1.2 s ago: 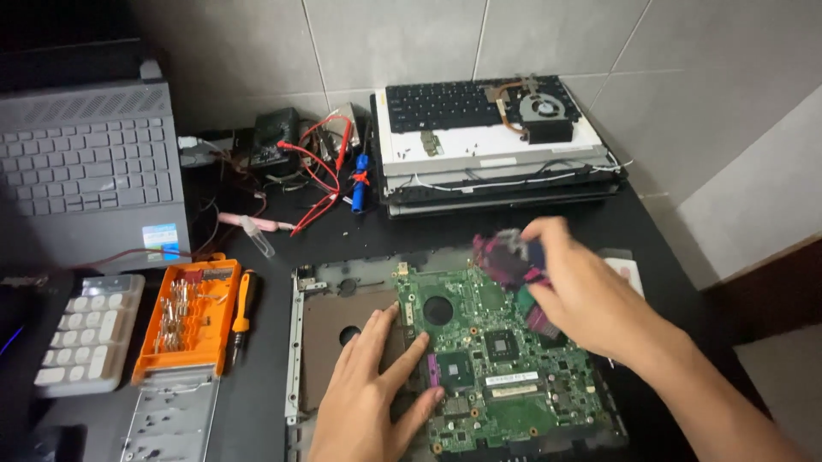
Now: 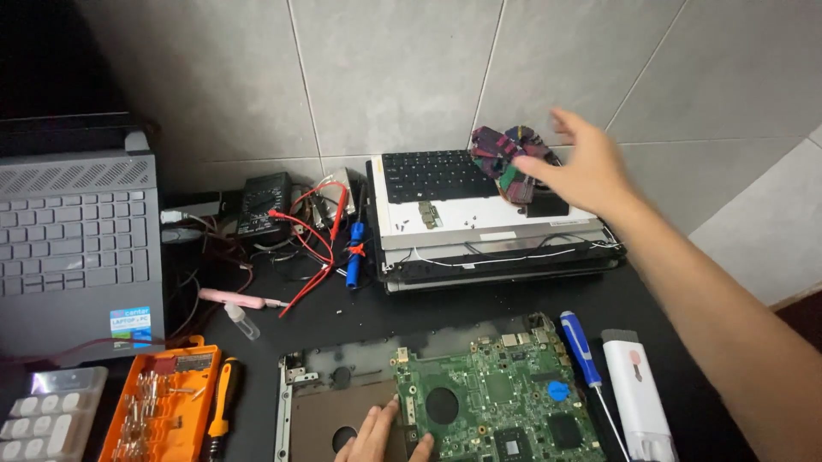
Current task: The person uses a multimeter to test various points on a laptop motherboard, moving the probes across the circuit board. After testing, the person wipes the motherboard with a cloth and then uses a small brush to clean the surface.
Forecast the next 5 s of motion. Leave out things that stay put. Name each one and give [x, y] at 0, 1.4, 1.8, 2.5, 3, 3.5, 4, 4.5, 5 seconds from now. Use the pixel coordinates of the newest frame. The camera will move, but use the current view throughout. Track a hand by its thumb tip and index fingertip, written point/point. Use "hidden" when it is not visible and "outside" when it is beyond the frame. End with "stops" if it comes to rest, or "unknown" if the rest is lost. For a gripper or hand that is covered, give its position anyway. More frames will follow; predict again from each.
white rectangular cleaning brush: [638, 398] [557, 375] [456, 350] [442, 331] [452, 414] [495, 409] [542, 399] [548, 361] [543, 364]
left hand: [435, 429]/[401, 400] outside/[437, 430] outside/[435, 428] outside/[434, 432] outside/[413, 440] outside/[417, 422] stops
right hand: [517, 163]/[556, 107] [566, 408]/[540, 346] [453, 358]/[453, 314] [439, 345]/[442, 292] [459, 453]/[440, 377] [501, 437]/[483, 363] [550, 419]/[532, 334] [545, 378]/[540, 330] [541, 386]/[534, 340]

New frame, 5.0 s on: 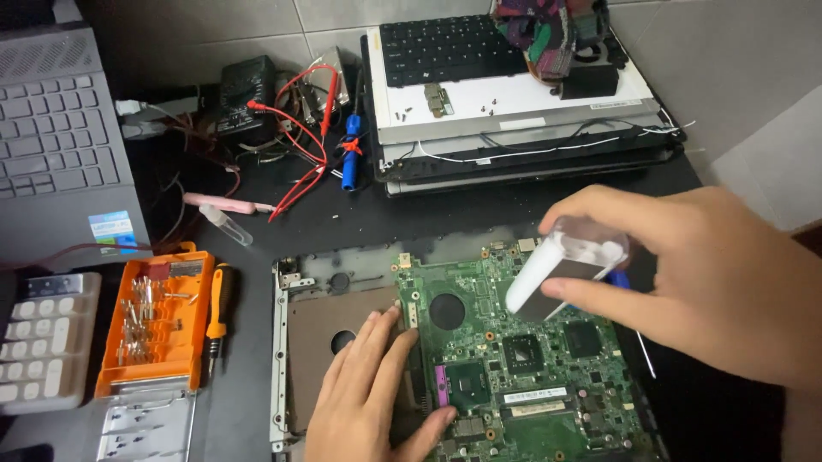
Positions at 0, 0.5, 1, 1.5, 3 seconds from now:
white rectangular cleaning brush: [563, 268] [586, 244] [617, 227] [604, 209] [534, 347]
right hand: [558, 294]/[554, 244] [576, 271]/[581, 212] [611, 246]/[615, 197] [597, 232]/[606, 181] [532, 387]/[510, 325]

